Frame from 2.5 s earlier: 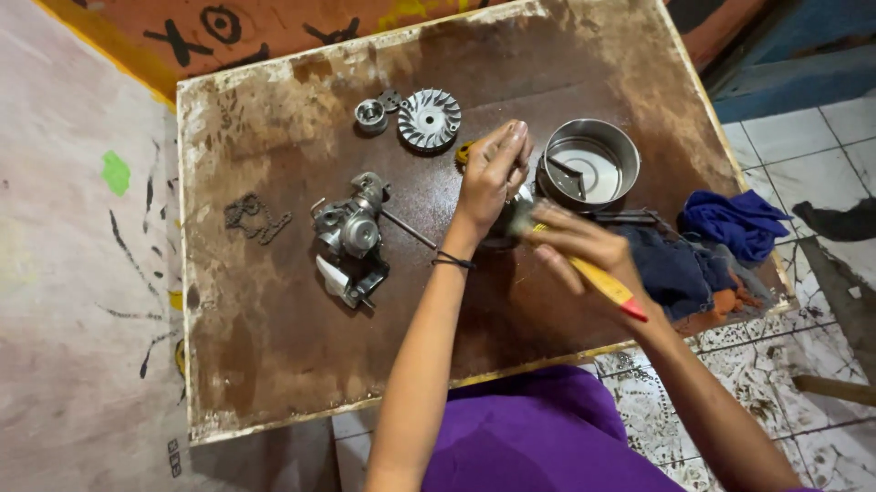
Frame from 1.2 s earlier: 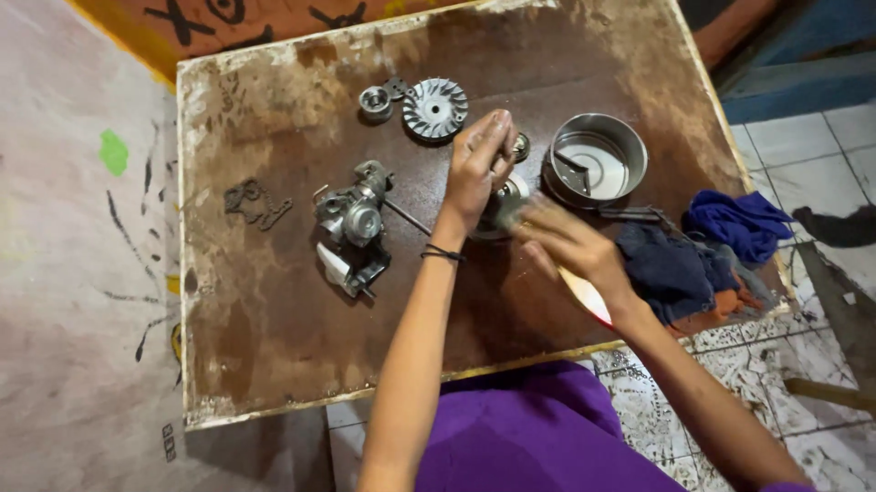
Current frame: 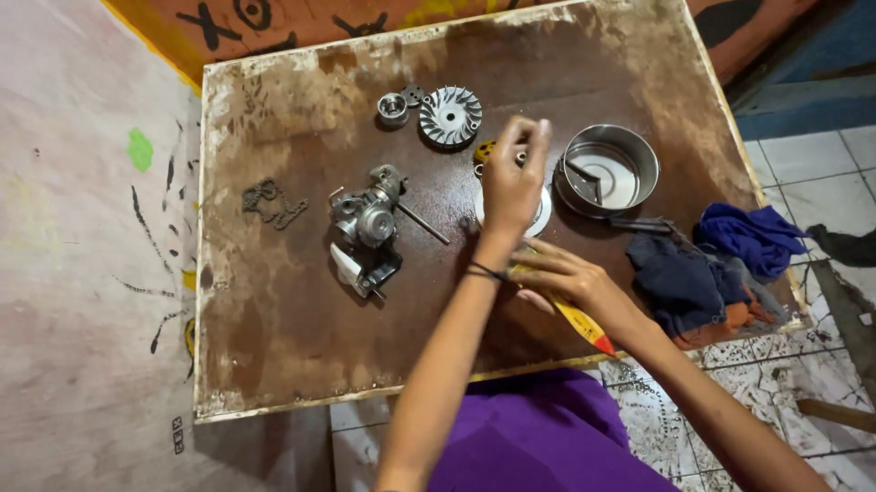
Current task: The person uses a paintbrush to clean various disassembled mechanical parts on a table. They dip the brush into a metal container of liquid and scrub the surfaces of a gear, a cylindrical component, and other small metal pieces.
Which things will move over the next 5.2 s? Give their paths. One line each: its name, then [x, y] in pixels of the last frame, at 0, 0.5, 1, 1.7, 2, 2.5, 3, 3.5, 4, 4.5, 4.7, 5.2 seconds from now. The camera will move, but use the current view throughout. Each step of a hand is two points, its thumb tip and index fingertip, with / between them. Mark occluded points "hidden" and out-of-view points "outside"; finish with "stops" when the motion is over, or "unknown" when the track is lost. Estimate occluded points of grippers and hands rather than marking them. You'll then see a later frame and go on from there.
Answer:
yellow paintbrush with red tip: [554, 299] [591, 248] [599, 252] [595, 255] [587, 260] [589, 281] [595, 250] [576, 277] [571, 282] [591, 248] [593, 255] [579, 254]
left hand: [555, 127]/[557, 148] [508, 122]/[510, 180] [545, 122]/[520, 174] [549, 134]/[531, 183] [552, 134]/[537, 184] [551, 137]/[530, 189] [542, 138]/[526, 191] [533, 137]/[517, 192] [523, 138]/[512, 191] [535, 141]/[521, 194] [535, 141]/[519, 195] [543, 148]/[527, 201]
right hand: [527, 294]/[514, 274] [568, 251]/[569, 216] [568, 253]/[566, 227] [562, 256]/[557, 236] [546, 255]/[540, 237] [560, 276]/[555, 259] [566, 247]/[563, 235] [547, 265]/[542, 249] [554, 256]/[551, 244] [564, 240]/[563, 231] [561, 241]/[562, 233] [550, 247]/[552, 228]

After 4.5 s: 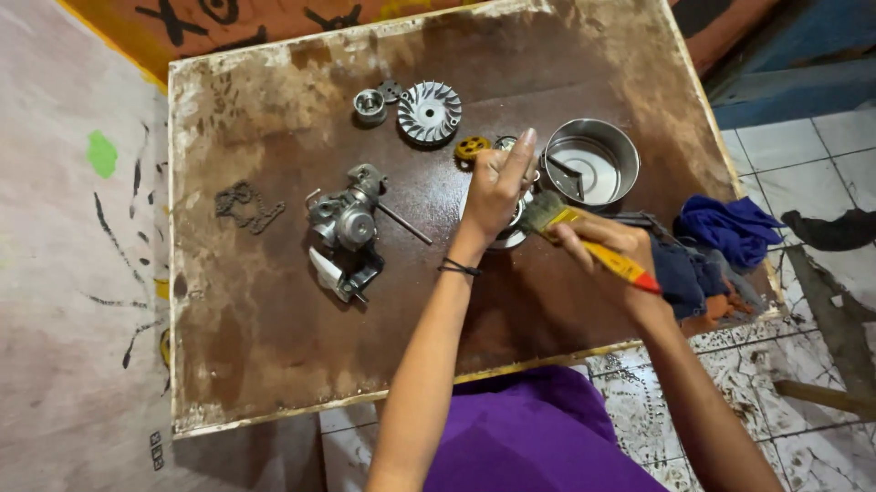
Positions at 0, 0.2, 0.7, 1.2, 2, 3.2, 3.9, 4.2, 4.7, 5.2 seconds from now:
yellow paintbrush with red tip: [589, 246] [590, 254] [577, 253] [572, 241] [579, 247] [589, 266] [586, 216] [591, 217] [592, 237] [591, 262]
left hand: [530, 139]/[517, 192] [530, 139]/[515, 194] [539, 146]/[523, 200] [533, 145]/[521, 198] [535, 150]/[519, 205] [541, 148]/[532, 196] [466, 127]/[486, 185] [467, 125]/[485, 184] [506, 132]/[502, 190] [521, 130]/[518, 173]
right hand: [561, 238]/[560, 229] [557, 240]/[559, 231] [547, 246]/[548, 227] [540, 237]/[551, 231] [550, 237]/[549, 222] [550, 256]/[552, 244] [548, 214]/[549, 208] [557, 212]/[551, 213] [558, 233]/[557, 235] [562, 242]/[555, 245]

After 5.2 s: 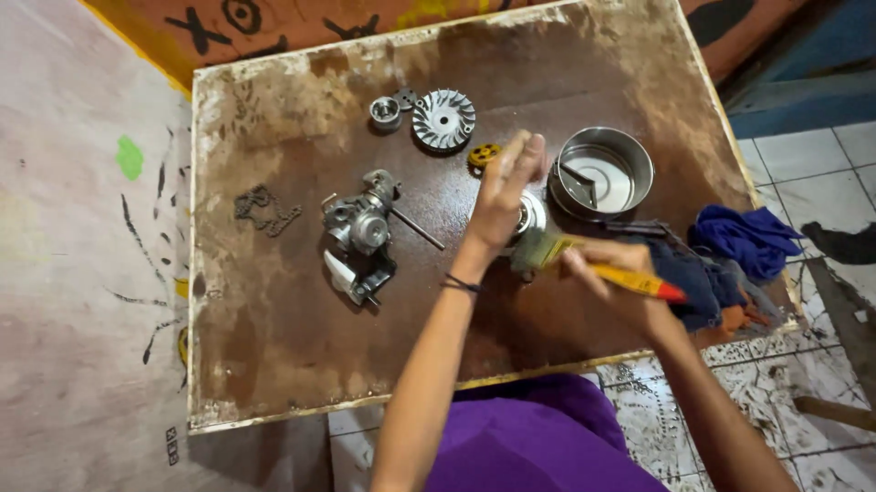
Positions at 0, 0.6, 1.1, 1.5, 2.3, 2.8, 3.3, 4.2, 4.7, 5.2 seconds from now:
yellow paintbrush with red tip: [597, 269] [609, 234] [597, 249] [599, 246] [589, 260] [597, 224] [571, 228] [559, 286] [556, 288] [555, 297]
metal crankshaft with connecting rod: [511, 219] [505, 225] [510, 227] [509, 223] [507, 234] [504, 237] [503, 239] [499, 234] [506, 228] [512, 228]
left hand: [529, 137]/[525, 180] [500, 144]/[501, 196] [536, 154]/[521, 205] [567, 158]/[542, 198] [501, 157]/[500, 213] [543, 176]/[525, 228] [540, 175]/[520, 227] [510, 159]/[502, 217] [499, 150]/[505, 199] [538, 168]/[564, 155]
right hand: [568, 249]/[561, 252] [575, 227]/[570, 217] [559, 239]/[558, 236] [562, 240]/[559, 238] [550, 247]/[548, 239] [564, 229]/[560, 216] [543, 233]/[537, 207] [545, 291]/[526, 256] [534, 276]/[522, 247] [535, 281]/[527, 252]

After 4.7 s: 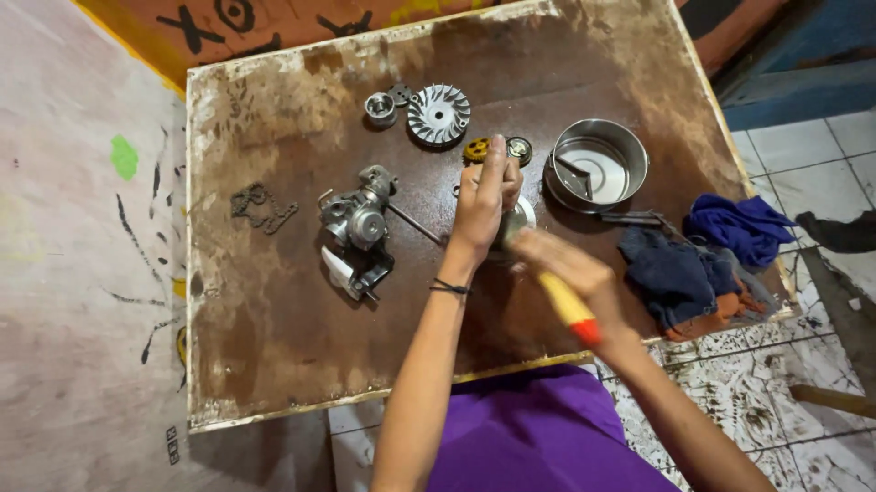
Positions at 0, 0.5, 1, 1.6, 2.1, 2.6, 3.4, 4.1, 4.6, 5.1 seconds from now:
yellow paintbrush with red tip: [549, 282] [548, 291] [575, 283] [584, 265] [576, 263] [556, 274] [538, 315] [595, 279] [589, 239] [607, 213]
left hand: [488, 147]/[496, 196] [528, 163]/[554, 151] [544, 172]/[571, 158] [515, 155]/[573, 160] [503, 161]/[566, 174] [532, 171]/[551, 173] [513, 158]/[530, 177] [458, 173]/[473, 197] [493, 164]/[517, 143] [520, 169]/[519, 122]
right hand: [527, 271]/[514, 242] [528, 276]/[520, 247] [545, 261]/[545, 230] [553, 255]/[556, 224] [546, 246]/[551, 219] [541, 267]/[531, 237] [528, 306]/[518, 280] [561, 269]/[562, 244] [555, 222]/[552, 206] [583, 199]/[572, 182]

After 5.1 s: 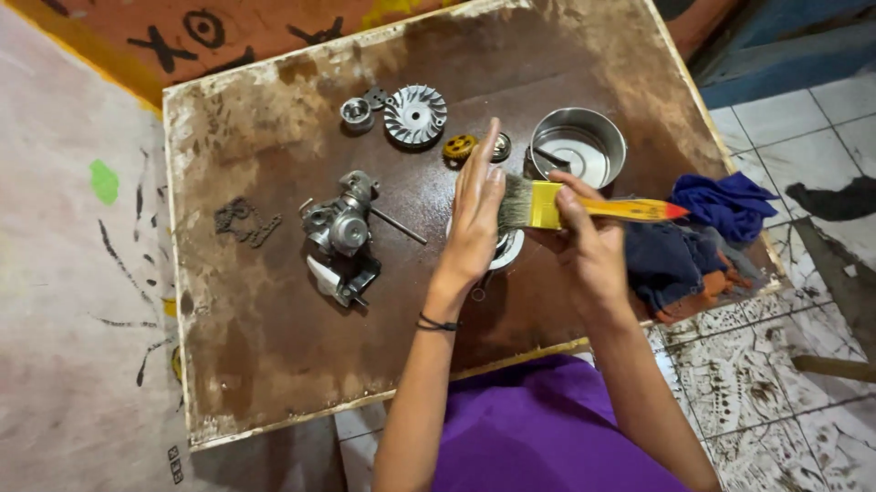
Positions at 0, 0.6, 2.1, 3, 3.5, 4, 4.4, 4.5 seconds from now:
yellow paintbrush with red tip: [590, 208] [589, 221] [559, 281] [549, 300] [540, 304] [607, 299] [569, 228] [555, 234]
metal crankshaft with connecting rod: [487, 236] [492, 238] [494, 236] [484, 232] [476, 236] [479, 238] [469, 237] [465, 237]
left hand: [499, 169]/[496, 122] [512, 180]/[509, 132] [500, 170]/[505, 200] [471, 237]/[446, 233] [508, 277]/[525, 287] [501, 273]/[510, 295] [487, 270]/[499, 290] [486, 277]/[493, 292]
right hand: [564, 195]/[554, 179] [550, 213]/[545, 202] [536, 288]/[526, 284] [527, 304]/[526, 317] [517, 299]/[505, 288] [578, 287]/[583, 301] [558, 215]/[544, 192] [544, 216]/[533, 193]

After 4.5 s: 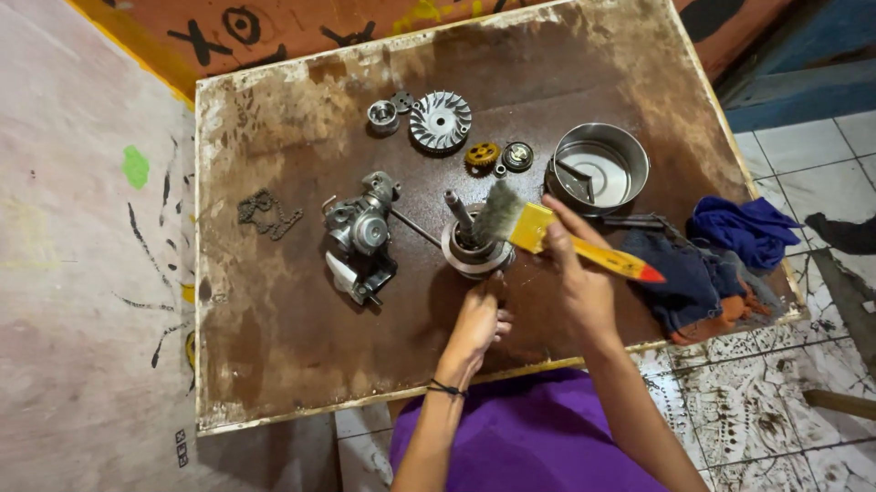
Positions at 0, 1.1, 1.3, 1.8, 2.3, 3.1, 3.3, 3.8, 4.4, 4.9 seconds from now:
yellow paintbrush with red tip: [569, 243] [593, 260] [596, 263] [616, 251] [598, 277] [592, 267] [583, 279] [611, 252] [602, 259] [592, 256]
metal crankshaft with connecting rod: [476, 242] [498, 244] [501, 247] [501, 247] [497, 242] [492, 242] [496, 246] stops
left hand: [495, 283]/[502, 298] [494, 277]/[496, 321] [498, 277]/[498, 320] [503, 279]/[500, 319] [499, 275]/[497, 317] [490, 287]/[486, 296] [500, 283]/[489, 313] [505, 282]/[492, 320] stops
right hand: [560, 225]/[549, 202] [585, 243]/[571, 224] [585, 244]/[577, 226] [605, 233]/[588, 213] [577, 255]/[576, 239] [581, 251]/[567, 229] [568, 257]/[561, 241] [586, 234]/[570, 216] [575, 243]/[566, 225] [575, 238]/[566, 216]

